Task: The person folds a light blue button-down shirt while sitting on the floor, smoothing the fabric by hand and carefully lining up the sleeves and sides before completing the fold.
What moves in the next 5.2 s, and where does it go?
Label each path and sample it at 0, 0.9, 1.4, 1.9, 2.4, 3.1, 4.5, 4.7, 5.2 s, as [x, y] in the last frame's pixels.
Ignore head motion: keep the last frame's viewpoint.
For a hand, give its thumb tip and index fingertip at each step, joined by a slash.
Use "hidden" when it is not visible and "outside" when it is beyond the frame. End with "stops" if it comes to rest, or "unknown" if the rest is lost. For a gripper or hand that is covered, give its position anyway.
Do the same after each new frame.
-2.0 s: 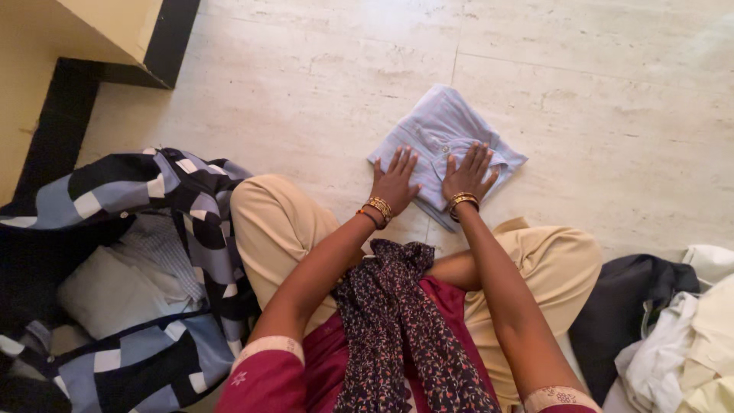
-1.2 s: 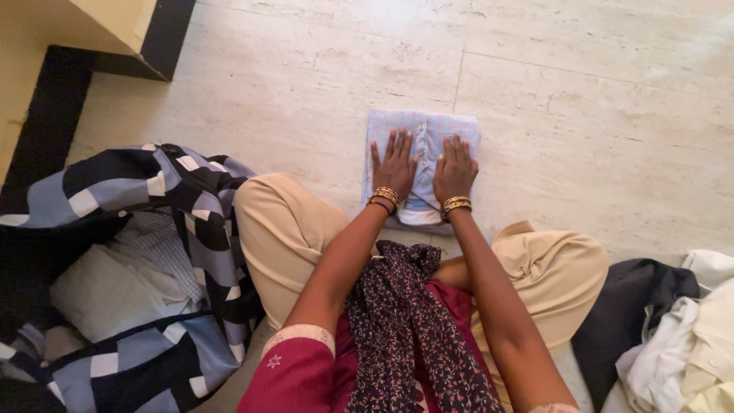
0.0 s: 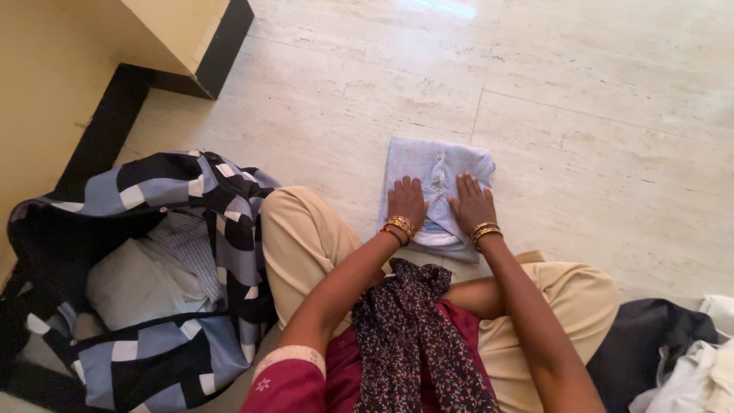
left hand: [426, 205]/[415, 187] [445, 206]/[444, 179] [444, 206]/[444, 180] [442, 198]/[444, 178] [440, 199]/[443, 180] [445, 206]/[444, 182] stops
right hand: [452, 196]/[463, 173] [444, 210]/[456, 197] [452, 221]/[456, 199] [444, 218]/[448, 214] [433, 229]/[445, 203] [457, 206]/[467, 202] [441, 217]/[441, 213] [453, 211]/[454, 208] [458, 213]/[460, 216]

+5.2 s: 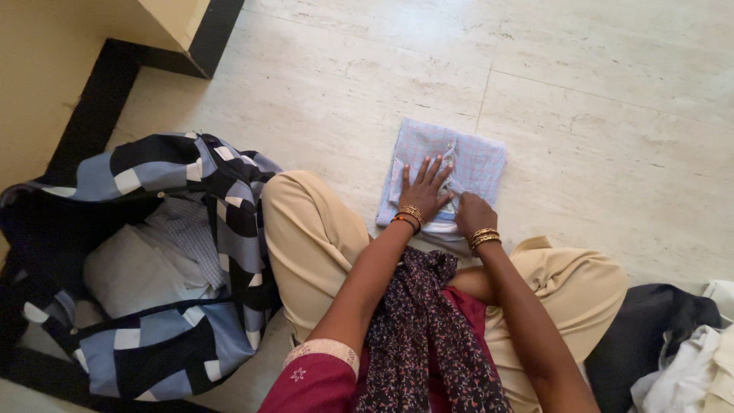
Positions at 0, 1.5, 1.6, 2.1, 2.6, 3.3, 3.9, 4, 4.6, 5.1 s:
light blue button-down shirt: [443, 180] [443, 186] [444, 186] [441, 180] [445, 163] [448, 169] [442, 165] [444, 165] [454, 169] [455, 168]
left hand: [451, 195]/[449, 166] [449, 172]/[447, 143] [448, 171]/[447, 143] [449, 167]/[441, 136] [449, 149]/[441, 119] [439, 156]/[431, 130] [427, 161]/[411, 134] [414, 152]/[388, 140] [419, 161]/[408, 159] [427, 167]/[409, 164]
right hand: [463, 200]/[464, 203] [453, 202]/[467, 172] [456, 196]/[469, 169] [457, 171]/[463, 147] [455, 158]/[467, 138] [471, 175]/[494, 158] [482, 174]/[510, 164] [482, 172]/[507, 169] [490, 173]/[506, 171] [472, 183]/[488, 177]

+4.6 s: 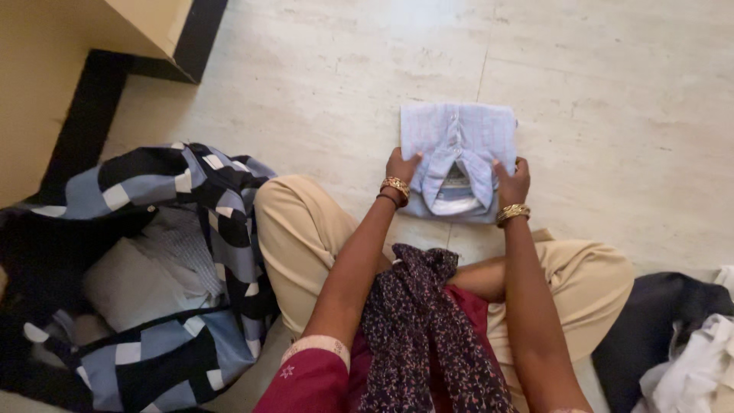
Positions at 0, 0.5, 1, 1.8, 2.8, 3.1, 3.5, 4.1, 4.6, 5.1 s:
light blue button-down shirt: [458, 159] [458, 158] [455, 154] [454, 156] [456, 167] [453, 171] [450, 165] [453, 164] [451, 169] [447, 175]
left hand: [421, 152]/[410, 151] [430, 158]/[411, 155] [410, 156]/[389, 152] [428, 163]/[415, 157] [416, 170]/[410, 180] [398, 180]/[393, 175] [452, 137]/[444, 112] [448, 150]/[435, 122] [427, 166]/[389, 156] [430, 171]/[401, 159]
right hand: [495, 161]/[511, 158] [476, 173]/[492, 166] [487, 166]/[509, 161] [474, 166]/[485, 158] [488, 183]/[488, 180] [489, 191]/[495, 203] [476, 132]/[489, 110] [476, 150]/[498, 129] [468, 170]/[502, 171] [456, 179]/[482, 162]

